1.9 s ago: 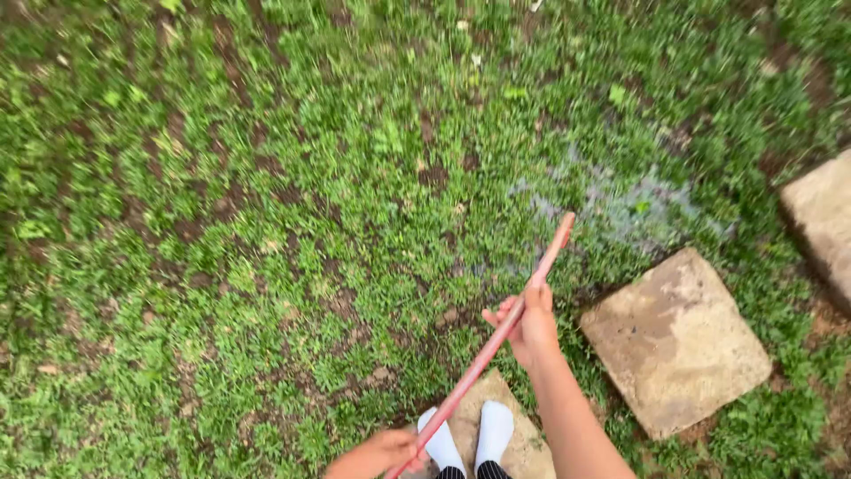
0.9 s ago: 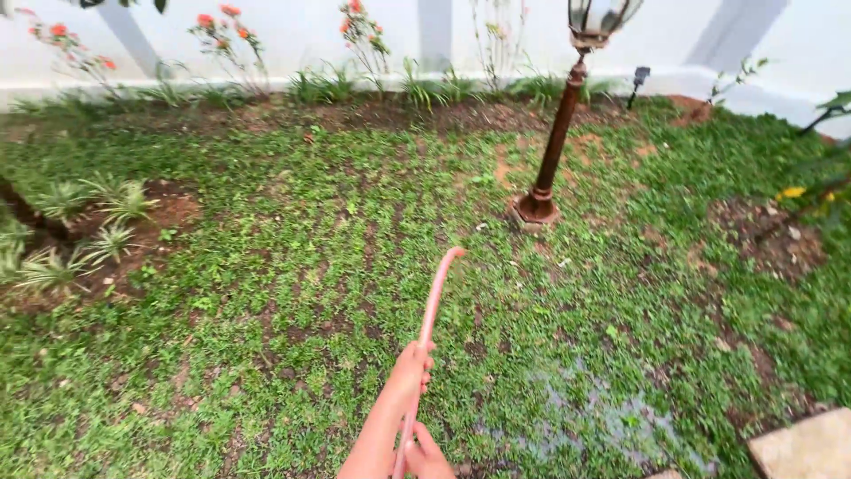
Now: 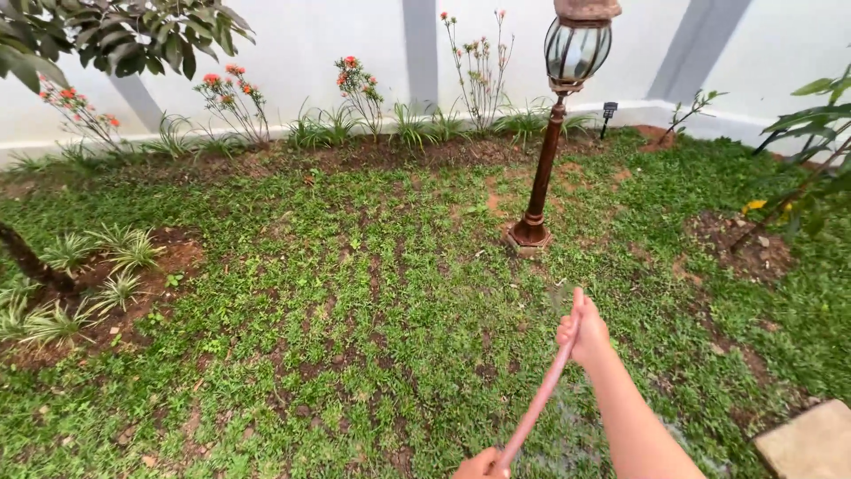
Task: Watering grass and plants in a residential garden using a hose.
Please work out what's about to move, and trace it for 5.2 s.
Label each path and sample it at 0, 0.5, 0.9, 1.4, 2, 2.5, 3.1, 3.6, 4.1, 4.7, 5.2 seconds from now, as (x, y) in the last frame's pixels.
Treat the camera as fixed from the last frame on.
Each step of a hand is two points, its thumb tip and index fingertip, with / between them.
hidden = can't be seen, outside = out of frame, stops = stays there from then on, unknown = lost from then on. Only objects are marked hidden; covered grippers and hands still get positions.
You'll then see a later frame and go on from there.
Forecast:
pink-red garden hose: (545, 389) (590, 363) (621, 403) (621, 417) (621, 435) (621, 441) (588, 444) (522, 457) hidden hidden hidden
left hand: (510, 468)/(502, 463) (565, 384)/(567, 398) (611, 416)/(614, 432) (640, 344)/(634, 350) (721, 378)/(688, 364) (712, 371)/(687, 363) (648, 372)/(641, 397) (553, 397)/(559, 417) (472, 367)/(484, 375) (494, 335)/(497, 340) (481, 346)/(486, 346)
right hand: (580, 294)/(574, 293) (627, 323)/(626, 312) (659, 325)/(652, 324) (654, 339)/(648, 337) (706, 351)/(696, 348) (705, 348)/(695, 344) (646, 360)/(633, 361) (543, 391)/(538, 395) (473, 359)/(468, 361) (497, 319)/(488, 318) (487, 327)/(479, 326)

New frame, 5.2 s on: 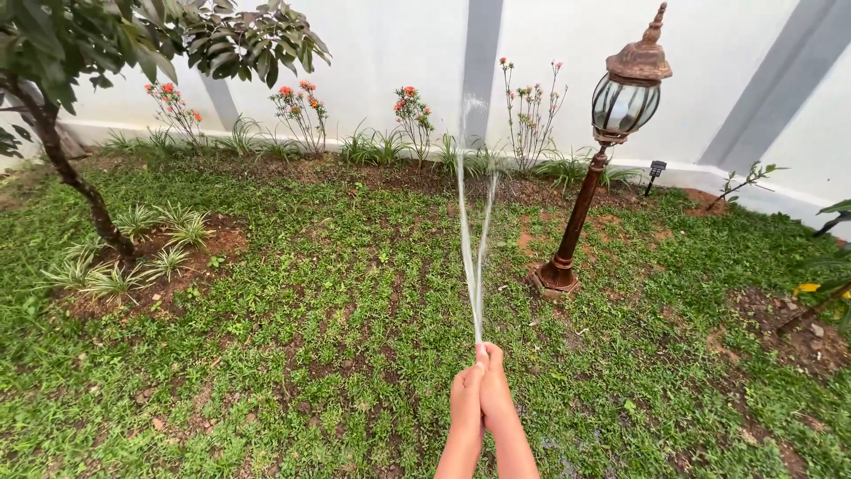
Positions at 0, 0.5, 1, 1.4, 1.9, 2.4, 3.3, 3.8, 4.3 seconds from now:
pink-red garden hose: hidden hidden hidden (462, 437) (457, 426) hidden hidden (478, 434) (479, 439)
left hand: (476, 366)/(482, 368) (469, 371)/(482, 380) (479, 373)/(487, 383) (466, 351)/(464, 353) (462, 349)/(448, 355) (453, 356)/(440, 366) (488, 364)/(472, 370) (470, 371)/(484, 374) (486, 365)/(500, 390)
right hand: (484, 349)/(477, 348) (478, 355)/(472, 355) (487, 357)/(480, 359) (465, 349)/(459, 348) (462, 341)/(454, 341) (451, 350)/(444, 350) (491, 355)/(484, 355) (495, 355)/(489, 358) (497, 365)/(492, 367)

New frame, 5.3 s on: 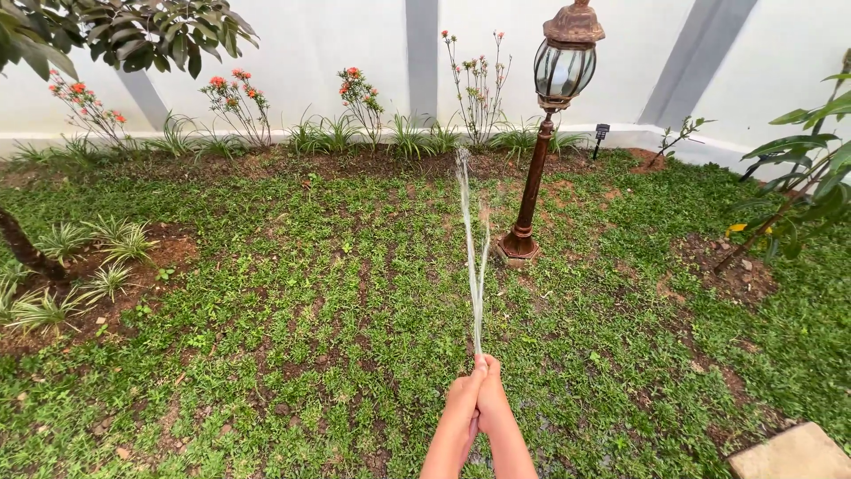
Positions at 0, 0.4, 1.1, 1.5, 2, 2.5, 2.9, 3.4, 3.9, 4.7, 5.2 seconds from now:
pink-red garden hose: (472, 428) (473, 445) outside outside outside outside outside outside (417, 439) (448, 418) (437, 414)
left hand: (480, 363)/(487, 384) (474, 378)/(482, 390) (514, 430)/(516, 449) (559, 452)/(557, 468) (532, 440)/(538, 458) (453, 415)/(464, 428) (394, 404)/(408, 408) (369, 397)/(382, 399) (398, 376)/(408, 382) (438, 357)/(446, 364) (418, 356)/(427, 364)
right hand: (483, 355)/(475, 358) (477, 368)/(469, 367) (519, 420)/(513, 421) (563, 443)/(556, 442) (534, 433)/(526, 435) (455, 404)/(450, 407) (396, 389)/(390, 391) (371, 380)/(365, 381) (401, 358)/(395, 362) (442, 340)/(436, 340) (419, 338)/(412, 339)

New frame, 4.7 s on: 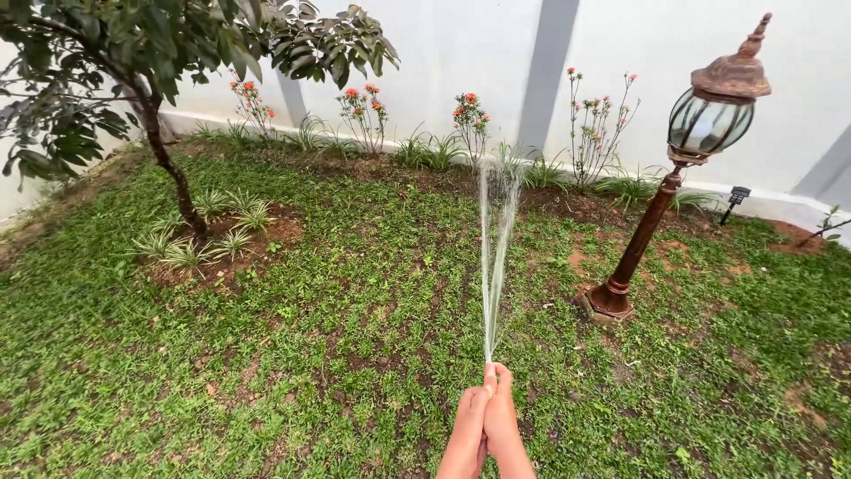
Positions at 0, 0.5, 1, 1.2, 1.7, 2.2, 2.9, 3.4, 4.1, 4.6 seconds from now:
pink-red garden hose: (481, 452) (471, 443) (453, 438) (450, 436) (448, 439) (457, 445) (439, 447) (435, 448) (451, 448) (461, 463)
left hand: (485, 385)/(492, 396) (465, 378)/(473, 389) (443, 373)/(451, 378) (438, 370)/(448, 380) (438, 374)/(448, 380) (450, 379)/(459, 388) (426, 386)/(435, 391) (421, 386)/(431, 392) (442, 383)/(451, 389) (459, 397)/(466, 407)
right hand: (493, 370)/(487, 368) (470, 361)/(463, 359) (446, 354)/(441, 353) (443, 353)/(437, 352) (445, 357)/(440, 355) (456, 362)/(451, 360) (429, 371)/(424, 370) (427, 370)/(420, 370) (450, 367)/(443, 366) (467, 382)/(460, 382)

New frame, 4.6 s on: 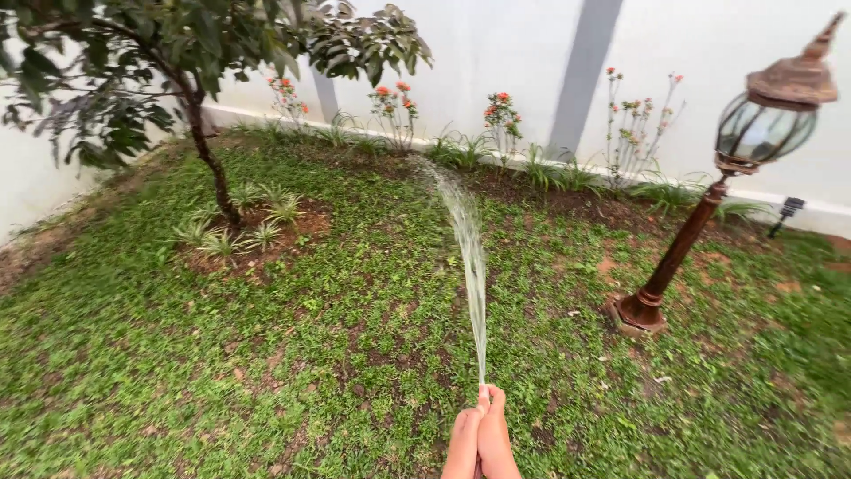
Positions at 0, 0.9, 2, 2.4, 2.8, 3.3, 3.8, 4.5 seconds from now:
pink-red garden hose: (477, 471) hidden outside outside outside outside outside outside
left hand: (477, 404)/(484, 414) (518, 431)/(524, 447) (447, 449)/(459, 466) (497, 467)/(509, 478) outside outside (432, 468)/(444, 471) (395, 475)/outside
right hand: (486, 390)/(479, 389) (527, 422)/(519, 421) (450, 442)/(445, 442) (505, 459)/(500, 457) (540, 475)/(533, 475) (522, 477)/(517, 477) (437, 456)/(432, 458) (398, 466)/(391, 471)

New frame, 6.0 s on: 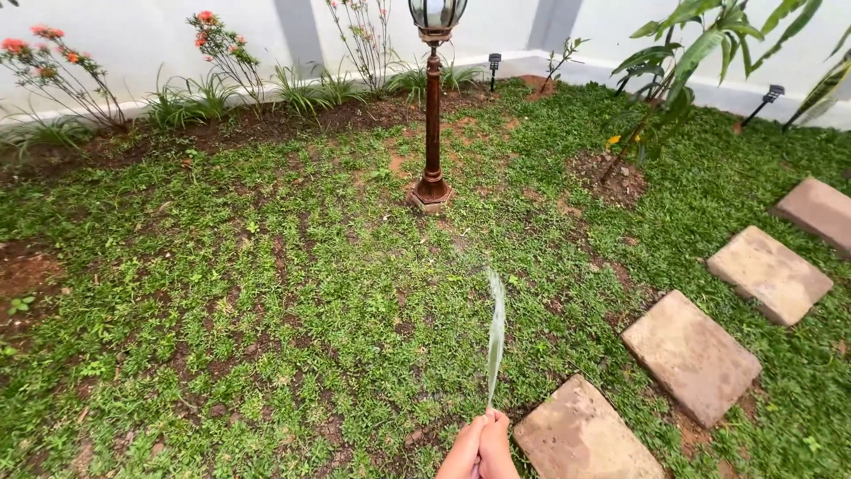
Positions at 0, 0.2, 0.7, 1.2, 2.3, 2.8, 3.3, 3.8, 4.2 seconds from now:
pink-red garden hose: (476, 470) (453, 474) outside outside outside outside outside outside outside
left hand: (483, 412)/(496, 416) (451, 418)/(466, 426) (338, 452)/(354, 443) outside (385, 446)/(401, 436) outside outside outside outside
right hand: (491, 411)/(488, 411) (459, 413)/(455, 416) (346, 441)/(343, 447) outside (400, 439)/(403, 455) outside outside outside outside

